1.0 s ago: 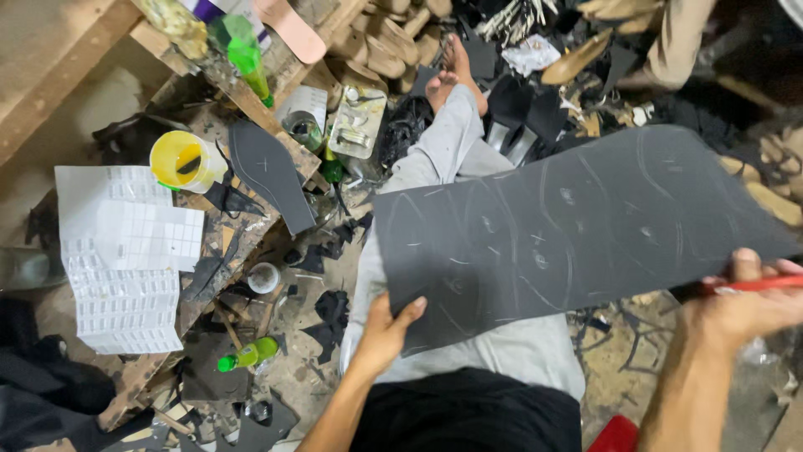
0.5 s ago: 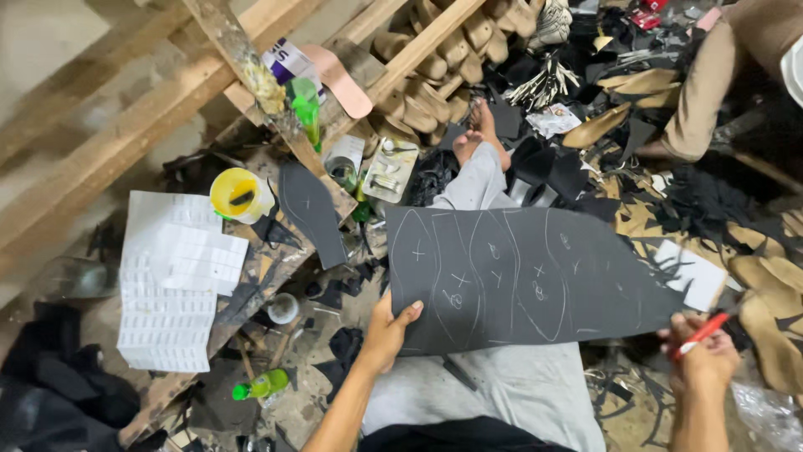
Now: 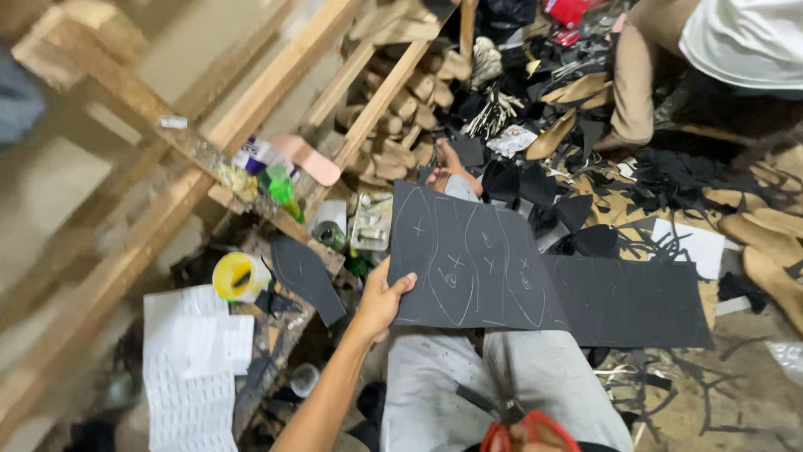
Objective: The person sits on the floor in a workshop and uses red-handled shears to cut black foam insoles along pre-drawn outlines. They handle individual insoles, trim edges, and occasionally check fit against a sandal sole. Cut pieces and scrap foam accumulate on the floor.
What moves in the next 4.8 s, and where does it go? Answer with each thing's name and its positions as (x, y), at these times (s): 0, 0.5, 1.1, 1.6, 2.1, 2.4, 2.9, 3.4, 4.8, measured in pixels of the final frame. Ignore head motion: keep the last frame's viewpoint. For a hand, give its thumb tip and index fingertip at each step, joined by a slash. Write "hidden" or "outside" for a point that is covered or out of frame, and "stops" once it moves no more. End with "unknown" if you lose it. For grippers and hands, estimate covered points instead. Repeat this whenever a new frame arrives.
red-handled shears: (514, 421) (484, 374) (483, 366) (501, 326) (499, 322) (491, 317) (490, 301) (489, 285) (481, 311)
long black foam sheet with insole outlines: (533, 279) (548, 285) (539, 284) (539, 287) (533, 287) (533, 286) (536, 283) (536, 285) (606, 295)
left hand: (415, 276)/(414, 253) (415, 287)/(416, 264) (410, 297)/(409, 274) (407, 306)/(407, 282) (404, 312)/(404, 289) (406, 317)/(405, 294) (413, 323)/(414, 307) (410, 325)/(410, 303) (399, 260)/(387, 249)
right hand: (504, 404)/(492, 392) (468, 372)/(469, 397) (469, 363)/(478, 384) (489, 324)/(493, 352) (483, 325)/(503, 344) (477, 321)/(489, 340) (473, 302)/(490, 317) (471, 284)/(489, 303) (458, 315)/(460, 310)

